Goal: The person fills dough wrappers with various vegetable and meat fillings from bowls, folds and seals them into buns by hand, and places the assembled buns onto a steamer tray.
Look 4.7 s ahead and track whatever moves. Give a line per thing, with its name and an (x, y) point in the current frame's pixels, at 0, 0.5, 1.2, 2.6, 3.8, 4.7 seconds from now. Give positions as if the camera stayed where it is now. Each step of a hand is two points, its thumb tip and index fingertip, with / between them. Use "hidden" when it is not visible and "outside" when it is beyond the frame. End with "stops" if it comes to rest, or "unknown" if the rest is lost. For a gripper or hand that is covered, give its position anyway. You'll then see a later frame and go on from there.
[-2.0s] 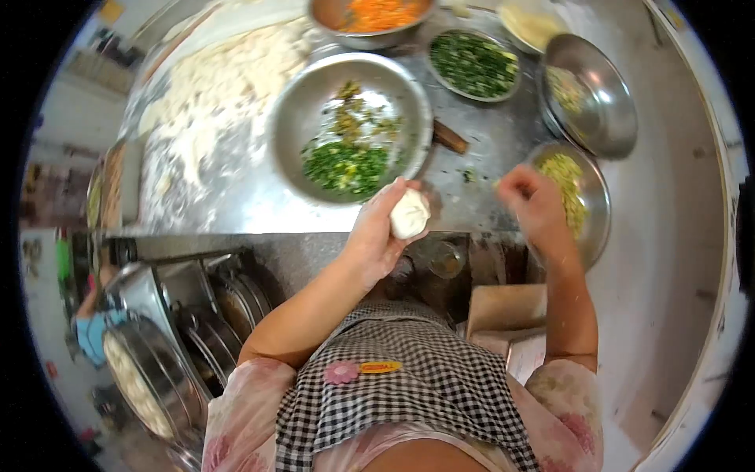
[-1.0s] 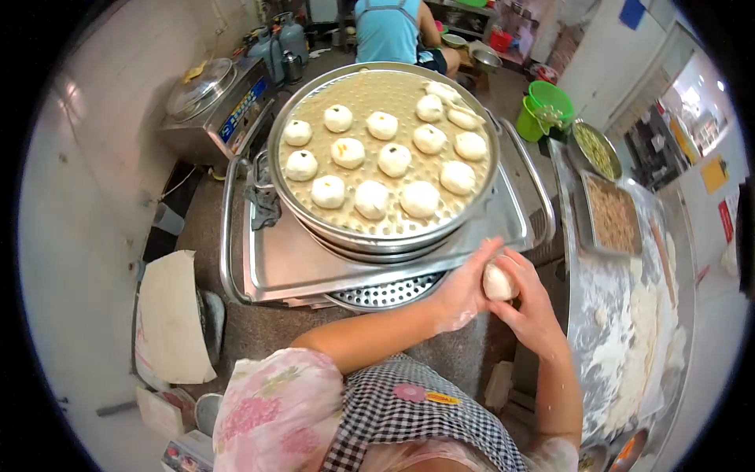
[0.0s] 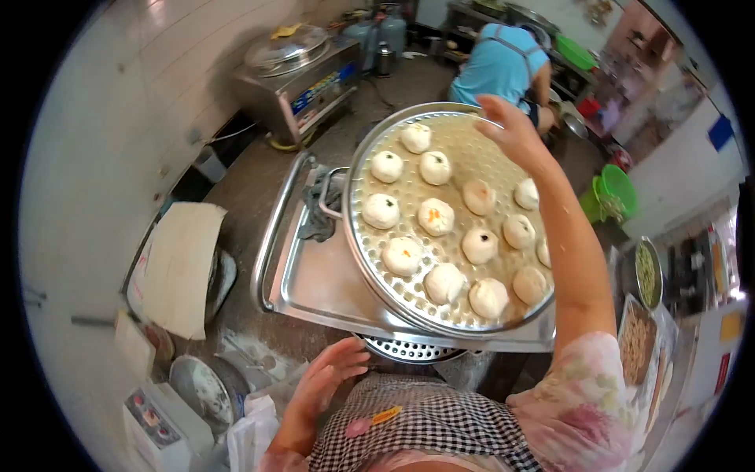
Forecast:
left hand: (332, 367)/(355, 341) (520, 437)/(520, 426) outside outside outside outside
right hand: (480, 121)/(480, 101) (541, 442)/(532, 444) outside outside outside outside

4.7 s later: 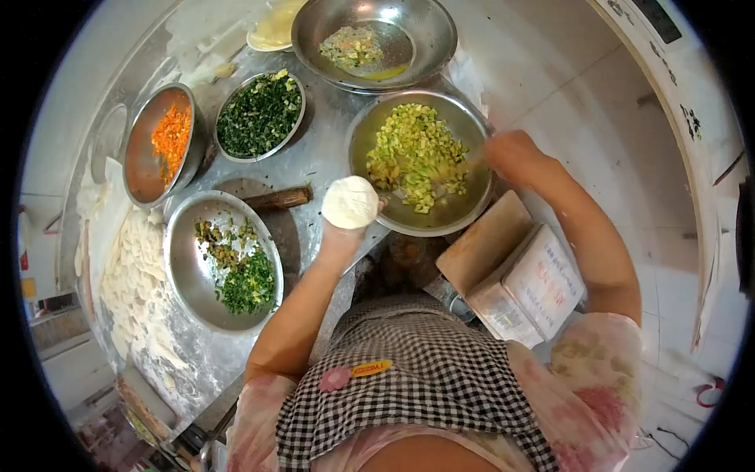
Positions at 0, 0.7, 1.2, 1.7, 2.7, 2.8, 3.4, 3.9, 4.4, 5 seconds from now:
dough for a vegetable bun: (350, 202) (366, 161) (394, 142) (390, 143) (396, 147) (395, 147) (380, 137) (416, 182) (392, 189) (359, 221)
yellow wooden filling spatula: hidden (414, 158) (426, 159) (416, 161) (416, 177) (445, 166) (427, 161) (447, 121) (433, 166) (445, 171)
left hand: (381, 207)/(383, 200) (387, 167)/(380, 151) (407, 150)/(383, 135) (398, 152)/(379, 129) (399, 163)/(388, 125) (400, 164)/(388, 126) (403, 152)/(379, 116) (438, 224)/(435, 144) (409, 190)/(405, 173) (391, 240)/(357, 169)
right hand: (497, 161)/(487, 161) (434, 177)/(425, 174) (438, 180)/(427, 171) (430, 180)/(414, 162) (434, 193)/(419, 167) (461, 182)/(444, 157) (473, 193)/(458, 159) (439, 187)/(433, 162) (468, 188)/(449, 170) (373, 212)/(363, 202)

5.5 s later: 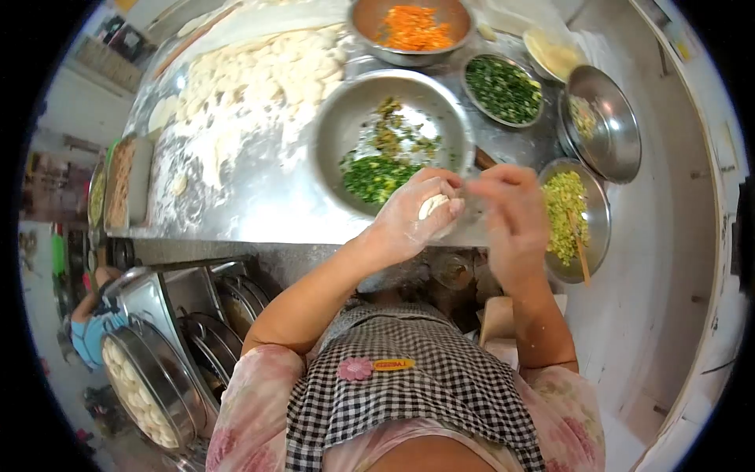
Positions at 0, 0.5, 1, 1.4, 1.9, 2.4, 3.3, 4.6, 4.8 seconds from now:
dough for a vegetable bun: (433, 208) (254, 257) (252, 267) (393, 285) (438, 270) (496, 241) (475, 205) (129, 402) (128, 399)
left hand: (456, 212)/(457, 204) (205, 237)/(239, 219) (238, 233)/(268, 246) (399, 248)/(422, 266) (446, 238)/(456, 254) (523, 220)/(518, 218) (477, 189)/(479, 182) (180, 455)/(178, 438) (149, 428)/(148, 410)
right hand: (490, 202)/(478, 187) (239, 259)/(242, 241) (249, 292)/(252, 271) (404, 291)/(403, 277) (570, 203)/(571, 204) (578, 208)/(580, 208) (486, 219)/(488, 204) (131, 403)/(125, 404) (120, 401)/(119, 400)

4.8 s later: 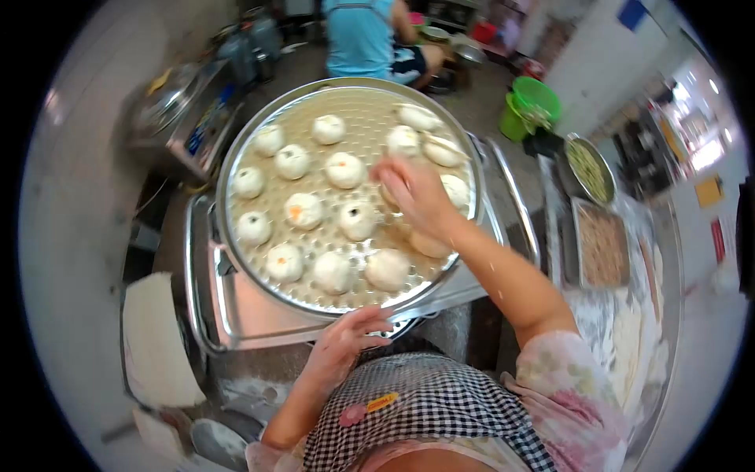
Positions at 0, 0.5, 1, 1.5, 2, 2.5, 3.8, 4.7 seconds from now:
small dough piece: hidden hidden hidden (591, 422) (577, 424) (562, 426) stops
large dough wrapper: (625, 287) (625, 287) (625, 287) (625, 287) (625, 287) (625, 287) (613, 284) (602, 385)
left hand: (352, 329)/(379, 309) (541, 390)/(540, 384) (578, 436)/(580, 430) (592, 425)/(597, 423) (559, 442)/(574, 430) (629, 348)/(630, 341) (620, 281)/(621, 273) (618, 378)/(618, 376)
right hand: (377, 181)/(372, 167) (583, 379)/(571, 364) outside outside outside (574, 452)/(572, 448) (606, 375)/(601, 374) (615, 397)/(611, 396)

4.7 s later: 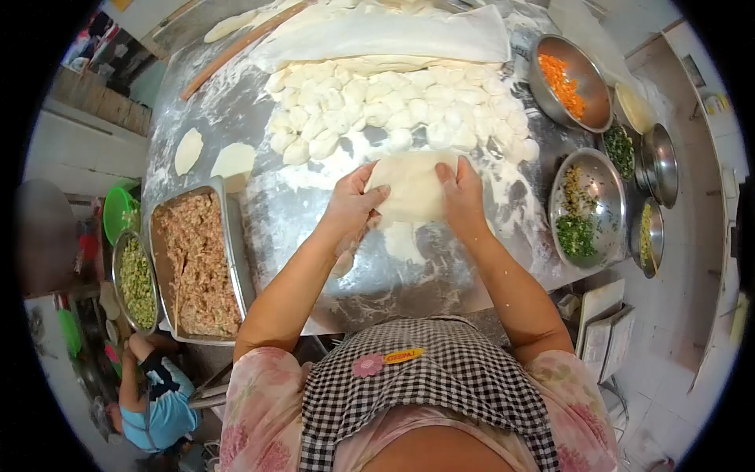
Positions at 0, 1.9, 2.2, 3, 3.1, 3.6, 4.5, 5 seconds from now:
large dough wrapper: (412, 185) (308, 323) (243, 371) (219, 353) (214, 350) (180, 346) (195, 344) (198, 344)
yellow wooden filling spatula: hidden hidden (211, 245) (213, 280) (204, 288) (185, 322) (198, 327) (201, 262)
left hand: (391, 190)/(391, 168) (318, 325)/(313, 331) (230, 367)/(234, 370) (204, 351)/(208, 353) (201, 347)/(204, 349) (177, 347)/(152, 342) (191, 339)/(166, 342) (192, 344)/(177, 340)
right hand: (440, 167)/(437, 169) (559, 152)/(556, 135) (235, 241)/(217, 237) (214, 281)/(211, 285) (206, 293)/(202, 294) (199, 320)/(177, 330) (201, 327)/(185, 331) (207, 289)/(197, 278)

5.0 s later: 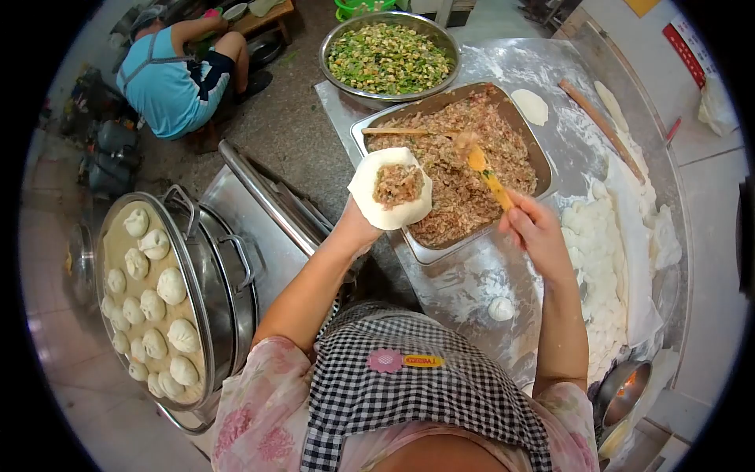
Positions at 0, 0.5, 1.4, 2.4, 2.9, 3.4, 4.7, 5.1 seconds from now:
large dough wrapper: (392, 188) (462, 233) (460, 240) (412, 315) (341, 379) (176, 352) (114, 234) (114, 238)
yellow wooden filling spatula: (490, 179) (521, 190) stops
left hand: (422, 198)/(415, 168) (465, 260)/(471, 199) (459, 233)/(467, 210) (407, 322)/(406, 294) (332, 366)/(349, 352) (154, 331)/(168, 314) (112, 225)/(112, 218) (96, 232)/(89, 209)
right hand: (506, 221)/(502, 196) (453, 261)/(473, 202) (481, 241)/(478, 231) (422, 308)/(429, 305) (337, 363)/(329, 352) (160, 325)/(163, 318) (121, 238)/(125, 225) (485, 180)/(479, 163)

